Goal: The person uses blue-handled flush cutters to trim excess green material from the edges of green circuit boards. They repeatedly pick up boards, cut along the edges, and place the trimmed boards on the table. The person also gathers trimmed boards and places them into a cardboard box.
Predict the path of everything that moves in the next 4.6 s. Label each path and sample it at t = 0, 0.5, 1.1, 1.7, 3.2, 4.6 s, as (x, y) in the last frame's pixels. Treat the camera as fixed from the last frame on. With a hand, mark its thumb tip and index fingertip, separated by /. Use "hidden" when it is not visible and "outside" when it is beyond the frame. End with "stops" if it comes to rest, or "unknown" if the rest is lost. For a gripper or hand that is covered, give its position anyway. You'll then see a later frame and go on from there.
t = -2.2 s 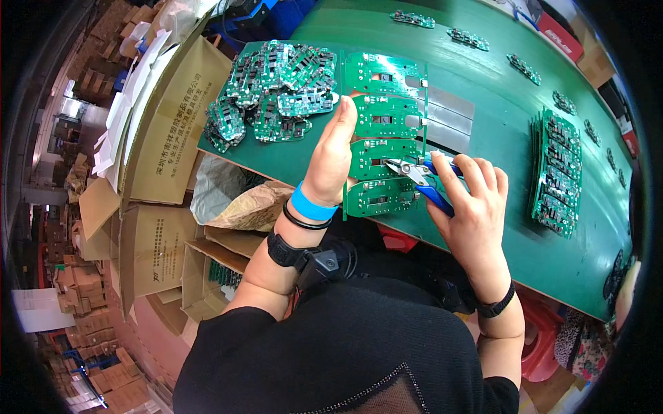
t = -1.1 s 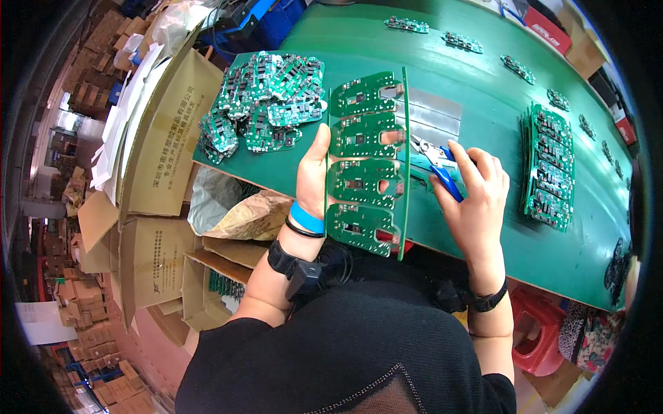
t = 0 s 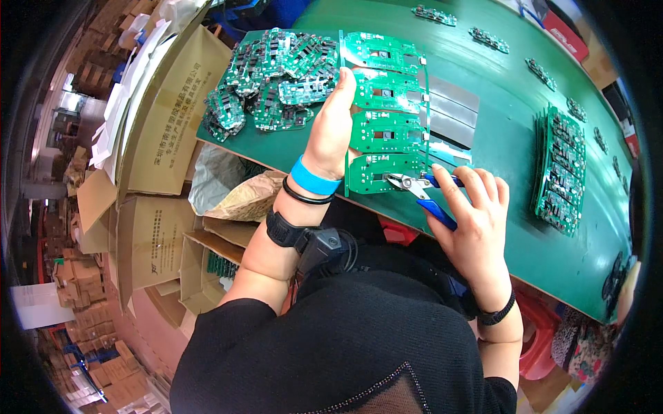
blue-handled flush cutters: (421, 189) (419, 187) (418, 185) (418, 183) (477, 199) (477, 199)
green four-board circuit panel: (385, 112) (384, 110) (382, 109) (377, 109) (408, 180) (449, 83)
thin green edge strip: (428, 114) (426, 113) (424, 111) (422, 109) (436, 202) (421, 109)
right hand: (435, 218)/(439, 169) (432, 215)/(438, 167) (435, 213)/(435, 168) (432, 209)/(435, 168) (450, 180)/(452, 169) (444, 148)/(447, 145)

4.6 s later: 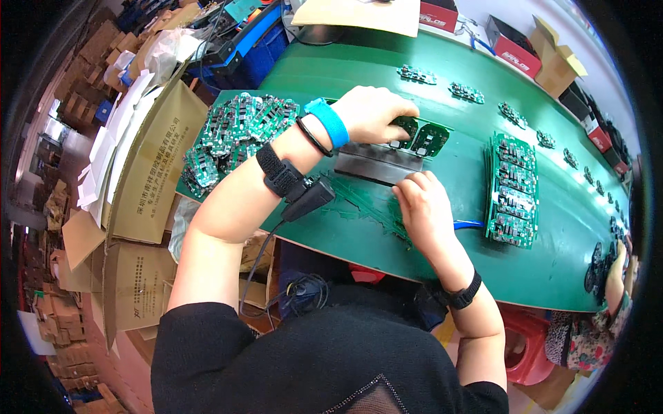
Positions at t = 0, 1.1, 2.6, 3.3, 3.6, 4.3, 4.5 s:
green four-board circuit panel: (399, 135) (379, 156) (378, 131) hidden hidden hidden hidden
small green circuit board: hidden hidden hidden (351, 64) (379, 59) (398, 64) (398, 64)
small green circuit board: hidden hidden hidden (333, 75) (362, 58) (337, 57) (337, 57)
pair of small green circuit boards: hidden hidden hidden (414, 133) (414, 169) (409, 174) (407, 174)
thin green edge strip: (378, 160) (375, 193) (369, 200) stops
thin green edge strip: hidden (380, 186) (373, 148) stops
left hand: (407, 135)/(413, 119) (404, 126)/(397, 133) (378, 127)/(377, 123) (358, 53)/(346, 53) (364, 53)/(356, 55) (307, 33)/(309, 47) (322, 29)/(313, 35)
right hand: (398, 194)/(400, 191) (432, 195)/(435, 192) (408, 133)/(411, 126) (415, 115)/(421, 110) (417, 161)/(422, 150) (412, 172)/(417, 162) (411, 170)/(416, 160)

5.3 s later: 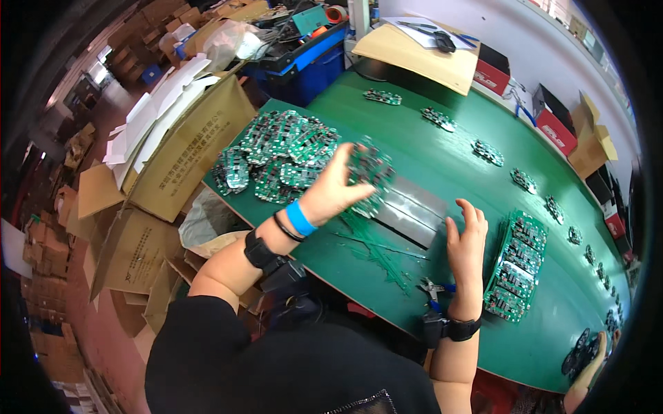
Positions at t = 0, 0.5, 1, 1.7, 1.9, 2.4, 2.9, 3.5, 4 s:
blue-handled flush cutters: (433, 293) (433, 293) (433, 293) (433, 293) (433, 293) (433, 293) (433, 293) (436, 293) (425, 264)
green four-board circuit panel: (517, 265) (517, 265) (517, 265) (517, 265) (519, 262) (542, 265) (482, 245) (361, 211) (350, 217)
pair of small green circuit boards: (369, 176) (260, 135) (280, 133) stops
thin green edge strip: (409, 201) (409, 215) (393, 239) (393, 239) (393, 239) (393, 239) (393, 239) (393, 239) hidden
left hand: (375, 188)/(369, 148) (269, 139)/(248, 114) (283, 136)/(261, 122) (356, 201)/(357, 182) (372, 219)/(375, 200) (371, 227)/(375, 211) (395, 224)/(424, 211) (333, 192)/(359, 187) (330, 191)/(362, 188)
right hand: (452, 221)/(462, 202) (449, 231)/(449, 227) (490, 251)/(504, 235) (494, 286)/(537, 256) (494, 281)/(540, 254) (537, 275)/(549, 259) (509, 278)/(518, 248) (437, 313)/(460, 286) (426, 278)/(442, 261)

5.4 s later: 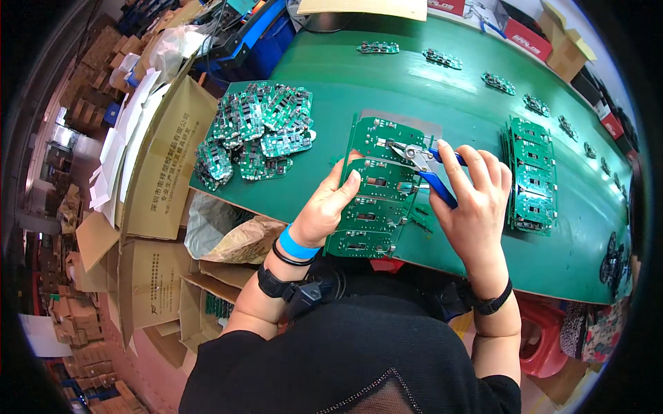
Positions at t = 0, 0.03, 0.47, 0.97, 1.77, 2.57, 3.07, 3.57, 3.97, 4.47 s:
blue-handled flush cutters: (426, 166) (426, 166) (424, 163) (422, 184) (416, 180) (406, 178) (435, 170) (418, 178) (410, 198) (397, 199)
green four-board circuit panel: (379, 186) (379, 186) (376, 187) (346, 193) (359, 175) (368, 174) (349, 180) (355, 184) (361, 166) (362, 165)
left hand: (356, 172)/(369, 152) (356, 171)/(370, 152) (351, 171)/(361, 150) (311, 162)/(361, 155) (317, 152)/(339, 134) (336, 151)/(354, 133) (309, 154)/(349, 146) (316, 155)/(368, 148) (318, 140)/(345, 128) (326, 139)/(347, 123)
right hand: (442, 190)/(444, 146) (445, 189)/(444, 146) (436, 188)/(442, 150) (431, 209)/(438, 172) (428, 205)/(433, 163) (422, 205)/(422, 160) (442, 196)/(449, 160) (430, 201)/(435, 164) (428, 221)/(430, 178) (417, 223)/(413, 178)

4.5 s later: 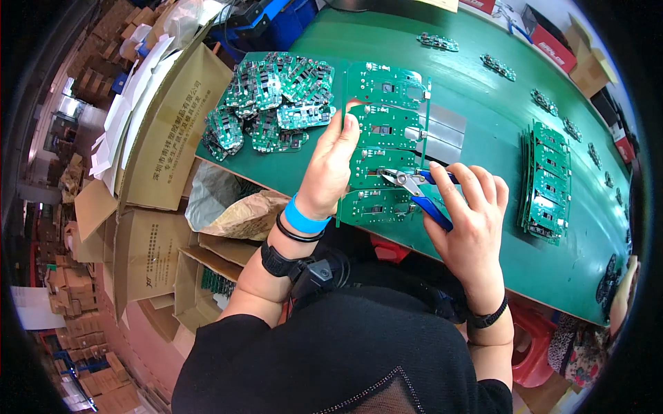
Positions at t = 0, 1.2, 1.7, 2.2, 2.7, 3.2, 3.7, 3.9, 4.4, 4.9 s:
blue-handled flush cutters: (415, 186) (417, 186) (416, 185) (416, 185) (415, 185) (415, 184) (414, 183) (414, 183) (414, 183) (454, 172)
green four-board circuit panel: (384, 146) (385, 143) (384, 142) (384, 142) (383, 142) (383, 142) (382, 142) (380, 141) (378, 141) (369, 144)
left hand: (351, 114)/(373, 101) (352, 111)/(373, 98) (349, 110)/(372, 97) (350, 110)/(373, 95) (350, 111)/(368, 93) (349, 111)/(367, 94) (349, 111)/(370, 96) (347, 109)/(369, 95) (344, 108)/(368, 94) (331, 115)/(364, 106)

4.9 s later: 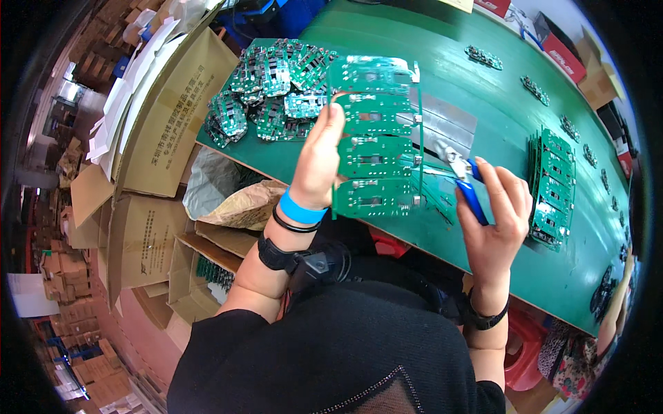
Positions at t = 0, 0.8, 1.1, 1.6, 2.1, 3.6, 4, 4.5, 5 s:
blue-handled flush cutters: (462, 172) (472, 175) (424, 205) (418, 202) stops
green four-board circuit panel: (377, 137) (388, 140) (386, 127) (389, 124) (388, 123) (385, 122) (385, 122) (381, 121) (380, 121)
left hand: (340, 104)/(374, 98) (348, 104)/(389, 107) (352, 92)/(378, 85) (356, 89)/(380, 83) (356, 89)/(379, 84) (353, 89)/(376, 82) (351, 87)/(373, 78) stops
right hand: (462, 196)/(478, 161) (469, 200)/(488, 163) (436, 232)/(444, 186) (432, 232)/(438, 186) (433, 230)/(438, 184) (437, 225)/(438, 182) stops

